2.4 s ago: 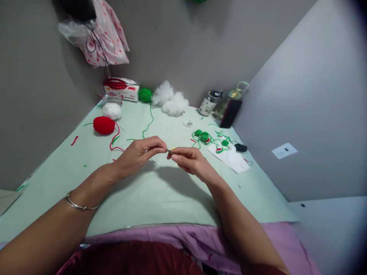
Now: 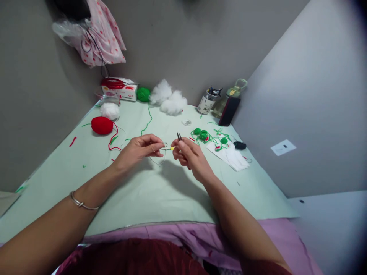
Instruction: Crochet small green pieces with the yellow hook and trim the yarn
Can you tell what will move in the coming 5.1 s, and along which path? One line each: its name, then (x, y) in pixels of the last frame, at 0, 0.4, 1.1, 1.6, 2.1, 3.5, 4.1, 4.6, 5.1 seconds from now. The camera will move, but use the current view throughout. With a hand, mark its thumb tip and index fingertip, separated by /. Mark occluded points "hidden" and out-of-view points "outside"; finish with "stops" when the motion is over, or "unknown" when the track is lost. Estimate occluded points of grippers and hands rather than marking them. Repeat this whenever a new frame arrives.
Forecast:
red-handled thread snips: (181, 143) (178, 159) (179, 159) (178, 159) (175, 160) (179, 150) (174, 157) stops
left hand: (165, 145)/(163, 147) (164, 142)/(162, 143) (163, 146)/(165, 148) (162, 147)/(166, 150) (161, 149)/(165, 154) (169, 152)/(167, 155) (162, 147)/(162, 149) (161, 150)/(164, 153) (161, 150)/(163, 154)
right hand: (176, 141)/(172, 148) (175, 144)/(162, 160) (174, 146)/(167, 162) (173, 148)/(167, 163) (170, 152)/(166, 164) (169, 150)/(170, 151) (173, 147)/(163, 160) (170, 150)/(164, 163) (170, 151)/(163, 163)

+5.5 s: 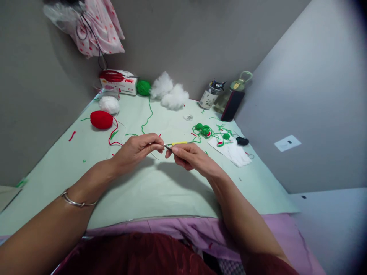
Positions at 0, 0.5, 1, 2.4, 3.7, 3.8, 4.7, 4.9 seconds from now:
red-handled thread snips: (171, 150) (169, 154) (167, 157) (171, 152) (179, 145) stops
left hand: (163, 146)/(164, 152) (162, 150)/(161, 156) (157, 154)/(159, 160) (164, 145)/(160, 148) (166, 150)/(163, 149) (165, 150)/(164, 149) (167, 143)/(166, 148) (169, 146)/(165, 148)
right hand: (173, 147)/(166, 159) (170, 153)/(169, 163) (168, 158)/(168, 166) (169, 144)/(164, 158) (165, 150)/(168, 151) (165, 149)/(169, 152) (167, 144)/(171, 148) (166, 145)/(170, 149)

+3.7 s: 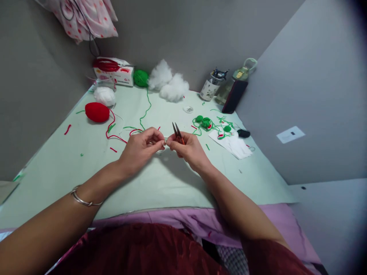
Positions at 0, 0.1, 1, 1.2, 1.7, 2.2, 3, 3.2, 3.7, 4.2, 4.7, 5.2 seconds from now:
red-handled thread snips: (179, 137) (179, 138) (183, 137) (182, 137) (183, 137) (183, 136) (171, 135) (168, 138) (169, 141) (169, 140) (167, 144) (170, 150)
left hand: (166, 142)/(163, 142) (165, 142)/(163, 142) (167, 135)/(166, 140) (168, 138)/(165, 141) (167, 135)/(166, 142) (168, 138)/(166, 141) (165, 135)/(162, 137) (163, 136)/(162, 137) (164, 138)/(163, 140) (163, 133)/(160, 133) (164, 137)/(162, 138) (164, 140)/(163, 140)
right hand: (165, 142)/(168, 144) (165, 142)/(168, 144) (167, 136)/(170, 140) (166, 137)/(170, 141) (167, 136)/(170, 141) (167, 138)/(169, 142) (170, 135)/(168, 147) (167, 137)/(167, 151) (168, 139)/(168, 155) (168, 138)/(168, 154) (166, 140)/(165, 157) (166, 141)/(165, 160)

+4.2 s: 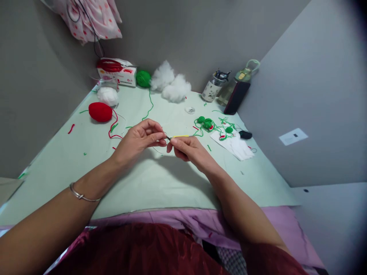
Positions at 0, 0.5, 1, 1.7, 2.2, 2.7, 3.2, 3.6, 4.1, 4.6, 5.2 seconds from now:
red-handled thread snips: (171, 141) (169, 144) (172, 150) (169, 146) (170, 151) (171, 155) (179, 139) (180, 138) (184, 136) (184, 138) (206, 120)
small metal ring clasp: (166, 137) (166, 139) (166, 141) (165, 140) (164, 142) (165, 145) (160, 134) (167, 140) (170, 139) (169, 143) (163, 133)
left hand: (165, 133)/(162, 133) (166, 137)/(164, 138) (166, 140)/(165, 140) (168, 140)/(164, 141) (167, 143)/(165, 144) (168, 145)/(166, 146) (164, 132)/(160, 132) (170, 139)/(167, 137) (170, 144)/(170, 137) (171, 147)/(169, 139) (163, 132)/(162, 130)
right hand: (170, 138)/(170, 154) (168, 141)/(167, 157) (168, 141)/(167, 160) (167, 142)/(167, 158) (167, 143)/(166, 161) (169, 144)/(167, 164) (168, 141)/(170, 149) (165, 140)/(169, 143) (175, 131)/(171, 142) (169, 141)/(171, 144) (195, 129)/(194, 133)

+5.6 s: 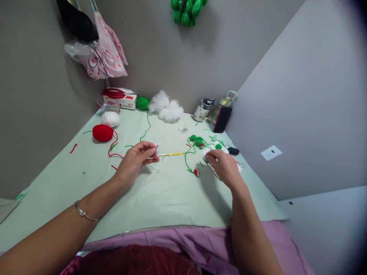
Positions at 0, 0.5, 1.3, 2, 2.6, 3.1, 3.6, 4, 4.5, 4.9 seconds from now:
red-handled thread snips: (209, 162) (216, 167) stops
yellow crochet hook: (176, 154) (174, 154) (193, 155) (193, 159) (186, 156) (188, 154) (190, 153) (193, 157) (211, 180) (191, 217)
small metal ring clasp: (158, 152) (156, 151) (168, 157) (168, 159) (162, 153) (163, 153) (163, 152) (162, 153) (176, 175) (177, 181)
left hand: (158, 148)/(155, 149) (156, 147)/(153, 147) (167, 158)/(165, 156) (168, 159)/(167, 158) (162, 151)/(159, 150) (161, 149)/(159, 149) (162, 151)/(161, 149) (162, 152)/(158, 149) (175, 176)/(174, 173) (177, 183)/(178, 178)
right hand: (209, 156)/(206, 160) (178, 152)/(176, 156) (190, 154)/(193, 155) (187, 159)/(190, 158) (208, 155)/(196, 153) (210, 151)/(200, 153) (212, 150)/(203, 152) (218, 158)/(210, 157) (192, 176)/(185, 178) (179, 197)/(173, 186)

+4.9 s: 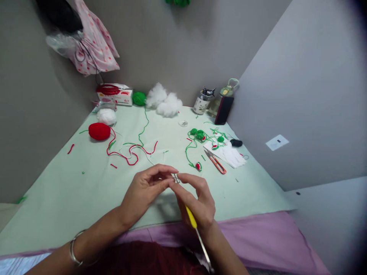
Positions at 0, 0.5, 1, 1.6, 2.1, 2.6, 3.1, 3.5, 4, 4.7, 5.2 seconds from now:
yellow crochet hook: (191, 216) (226, 177) (233, 175) (204, 170) (179, 161) (186, 202) (191, 190) (189, 176) (208, 180) (200, 207) (196, 219)
small metal ring clasp: (176, 178) (209, 177) (217, 176) (188, 175) hidden hidden hidden hidden (180, 181) (177, 174) (181, 177)
green yarn ball with strand: (139, 98) (139, 98) (139, 98) (138, 96) (135, 97) (133, 98) (131, 100) (138, 102) stops
left hand: (176, 180)/(178, 174) (164, 157)/(166, 158) (148, 136)/(140, 134) (151, 135)/(145, 133) (173, 149)/(168, 156) (146, 161)/(142, 168) (174, 170)/(182, 197) (171, 171)/(176, 172) (175, 169)/(177, 164) (182, 179)/(177, 155) (178, 175)/(183, 156)
right hand: (180, 194)/(171, 184) (213, 172)/(209, 170) (221, 172)/(217, 171) (190, 170)/(186, 170) (163, 168)/(161, 165) (174, 223)/(172, 222) (180, 207)/(176, 211) (175, 186)/(171, 184) (185, 179)/(185, 180) (183, 183)/(180, 176) (183, 191)/(179, 185)

